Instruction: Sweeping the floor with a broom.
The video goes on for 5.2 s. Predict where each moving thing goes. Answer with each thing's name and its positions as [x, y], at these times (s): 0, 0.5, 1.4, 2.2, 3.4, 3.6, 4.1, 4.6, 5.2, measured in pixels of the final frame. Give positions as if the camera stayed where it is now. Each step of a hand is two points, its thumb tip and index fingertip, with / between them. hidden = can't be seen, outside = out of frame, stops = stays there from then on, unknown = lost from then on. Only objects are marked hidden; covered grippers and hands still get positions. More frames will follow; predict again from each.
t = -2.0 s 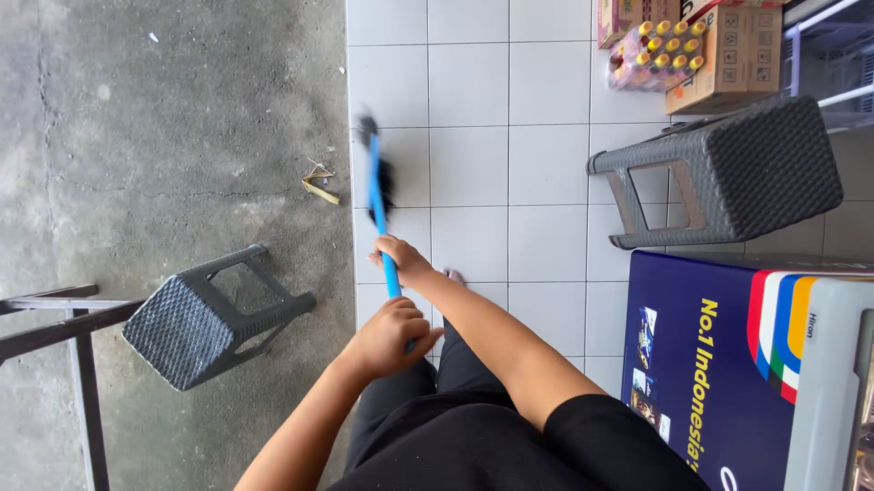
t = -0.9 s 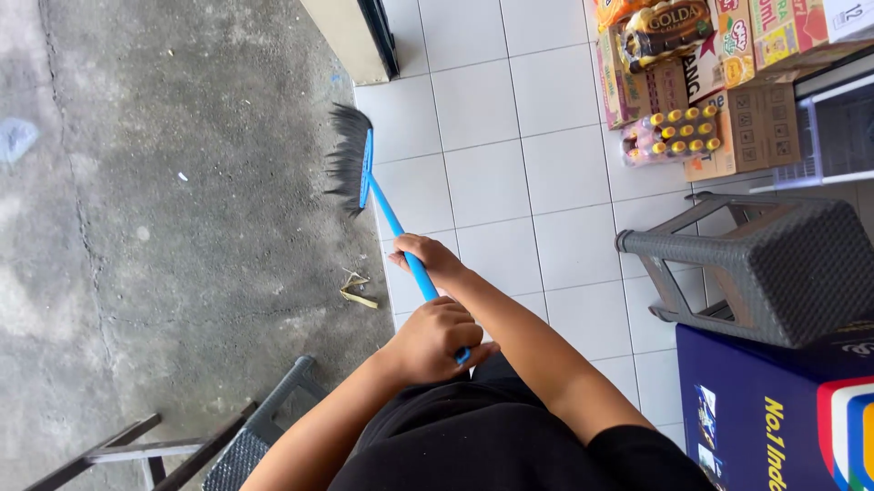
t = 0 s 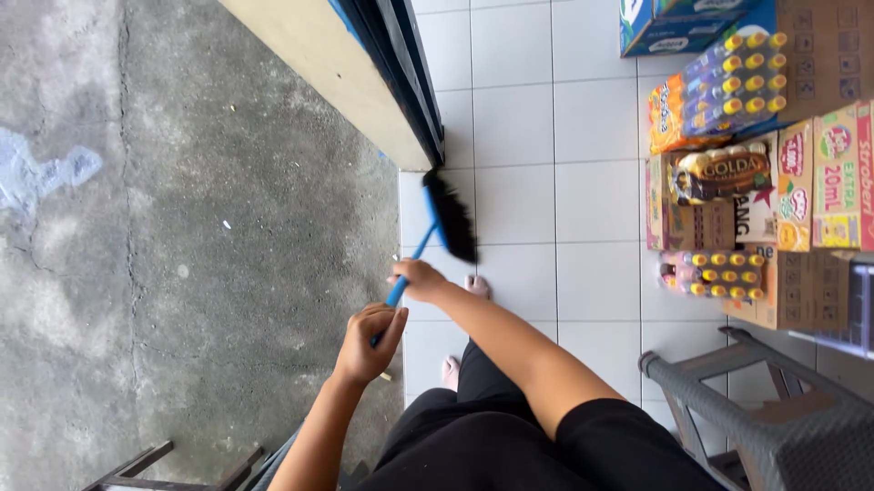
blue broom with black bristles: [425, 243] [398, 232] [476, 254] [568, 290] [692, 320] [757, 383] outside outside [622, 328]
gray woven plastic stool: [772, 416] [772, 416] [772, 416] [772, 416] [634, 484] outside outside outside outside
left hand: [405, 312]/[388, 336] [434, 342]/[401, 337] [445, 340]/[436, 325] [533, 155]/[513, 148] [755, 213]/[713, 206] [828, 307]/[771, 296] outside outside [577, 321]/[574, 342]
right hand: [391, 280]/[401, 279] [374, 282]/[390, 278] [406, 268]/[417, 259] [741, 457]/[701, 438] outside outside [608, 460]/[612, 464] [688, 433]/[745, 426] [559, 325]/[568, 314]

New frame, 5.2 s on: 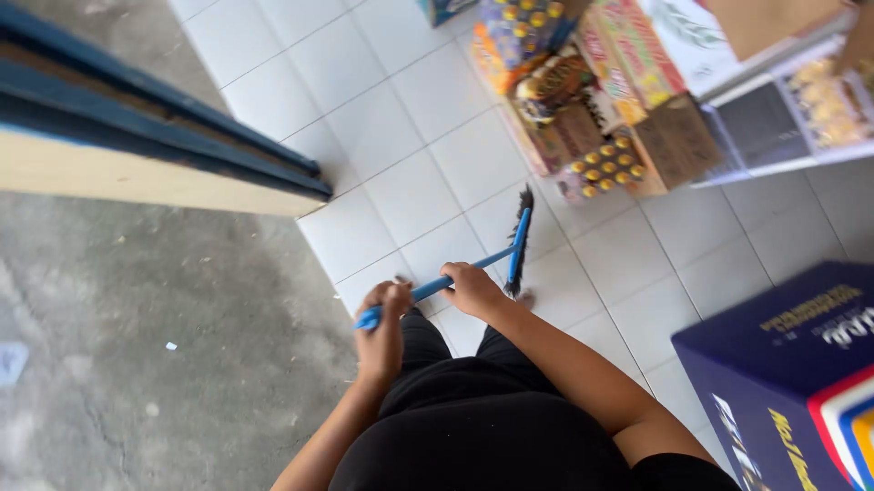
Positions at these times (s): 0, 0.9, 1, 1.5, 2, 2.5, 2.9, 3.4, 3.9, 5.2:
blue broom with black bristles: [471, 269] [477, 277] [529, 292] [817, 307] outside outside outside [840, 250] [760, 283] [639, 287]
left hand: [395, 287]/[404, 306] [351, 383]/[322, 348] [436, 402]/[407, 364] [815, 447]/[790, 403] outside outside outside [849, 306]/[837, 300] [780, 368]/[757, 356] [628, 347]/[611, 356]
right hand: [441, 291]/[444, 278] [405, 284]/[430, 296] [458, 290]/[477, 306] [716, 293]/[722, 304] [849, 273]/[845, 275] outside [863, 224]/[873, 224] [754, 265]/[757, 265] [676, 294]/[681, 294] [589, 305]/[596, 302]

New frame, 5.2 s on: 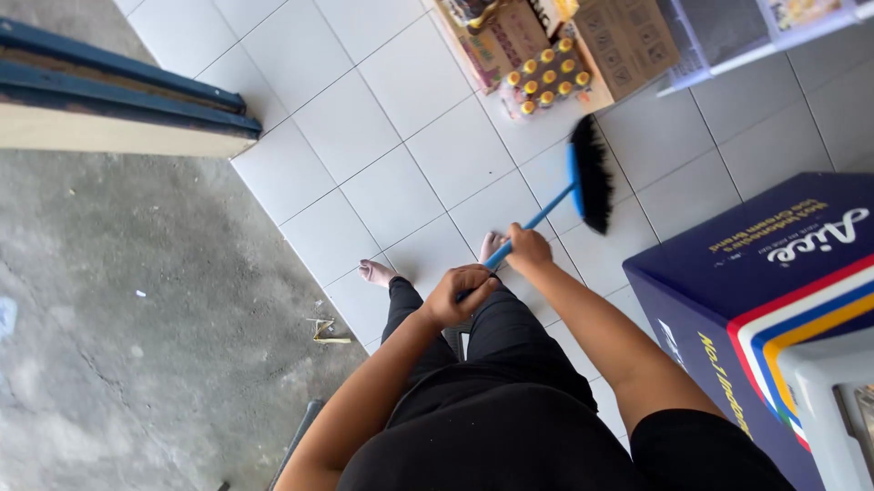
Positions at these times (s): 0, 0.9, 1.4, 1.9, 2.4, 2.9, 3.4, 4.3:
blue broom with black bristles: [538, 218] [95, 281] [189, 154] outside [46, 202] [73, 170] [71, 166] [105, 163]
left hand: [493, 285]/[478, 294] [144, 320]/[124, 335] [88, 228]/[89, 246] outside outside outside outside outside
right hand: [505, 239]/[515, 236] [154, 302]/[158, 293] [238, 198]/[242, 194] [69, 273]/[83, 259] [62, 195]/[84, 186] [96, 163]/[105, 153] [44, 161]/[62, 153] [177, 202]/[185, 188]

